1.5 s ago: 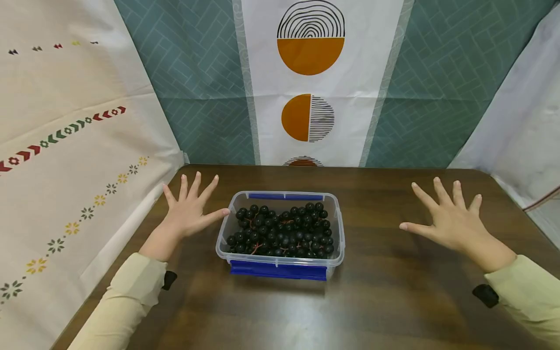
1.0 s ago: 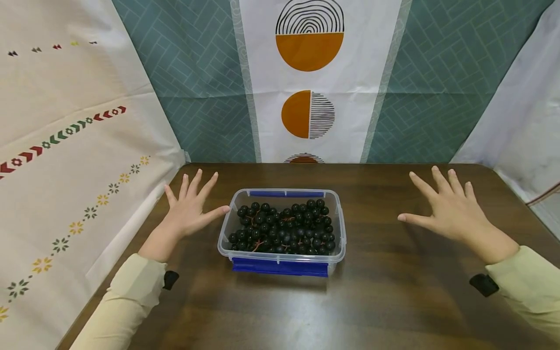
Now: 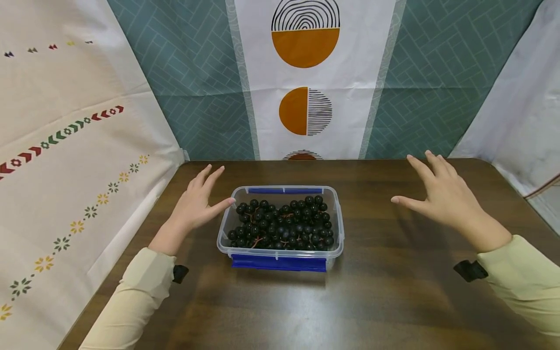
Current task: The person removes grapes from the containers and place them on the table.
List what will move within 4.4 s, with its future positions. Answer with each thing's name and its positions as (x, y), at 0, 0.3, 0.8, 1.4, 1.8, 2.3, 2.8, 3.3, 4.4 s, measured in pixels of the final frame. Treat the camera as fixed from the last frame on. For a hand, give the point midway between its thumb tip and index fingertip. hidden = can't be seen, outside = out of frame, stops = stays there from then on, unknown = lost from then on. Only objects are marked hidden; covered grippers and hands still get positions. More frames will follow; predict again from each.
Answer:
left hand: (225, 182) (226, 187) (227, 188) (225, 189) (225, 190) (227, 192) (227, 194) (227, 197) (227, 201)
right hand: (400, 179) (397, 178) (381, 178) (364, 186) (351, 193) (337, 201) (321, 211) (308, 215) (297, 231)

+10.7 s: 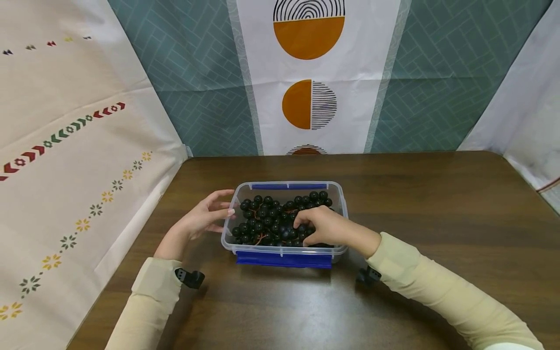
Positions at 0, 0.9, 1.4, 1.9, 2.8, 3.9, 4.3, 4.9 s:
bunch of blue-black grapes: (304, 232) (307, 230) (308, 223) (309, 218) (317, 207) (328, 194) (340, 184) (350, 177)
right hand: (296, 238) (299, 231) (301, 221) (304, 215) (317, 202) (335, 187) (346, 179) (356, 171)

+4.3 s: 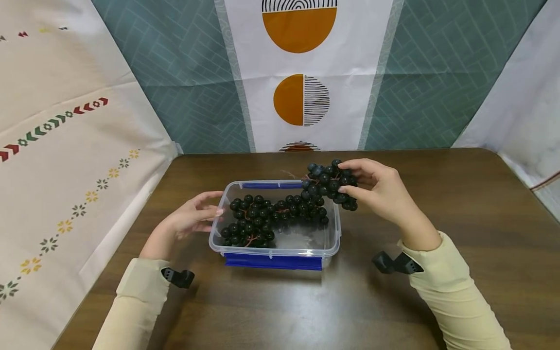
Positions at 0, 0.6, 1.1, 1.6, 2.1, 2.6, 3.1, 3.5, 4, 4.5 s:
bunch of blue-black grapes: (331, 185) (342, 178) (353, 174) (363, 173) (367, 175) (366, 180) (364, 184) (362, 188) stops
right hand: (338, 180) (347, 171) (359, 164) (367, 162) (369, 166) (367, 172) (363, 178) (359, 181) stops

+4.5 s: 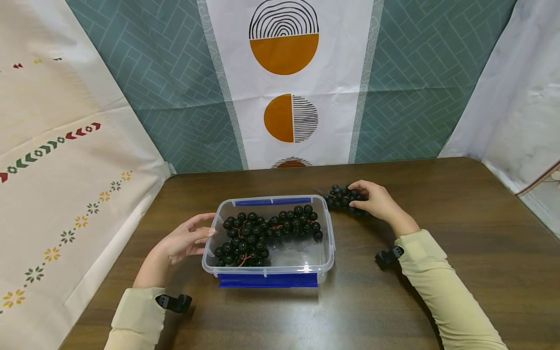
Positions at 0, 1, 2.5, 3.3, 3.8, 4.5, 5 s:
right hand: (348, 196) (342, 195) (322, 196) (292, 214) (288, 216) (279, 218) (279, 221)

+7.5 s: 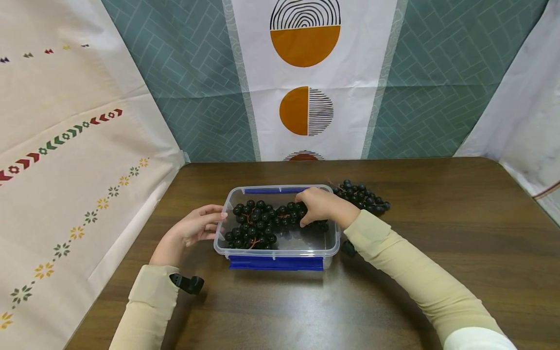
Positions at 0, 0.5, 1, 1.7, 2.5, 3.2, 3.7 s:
right hand: (294, 214) (294, 214) (294, 213) (294, 212) (294, 209) (297, 205) (298, 202)

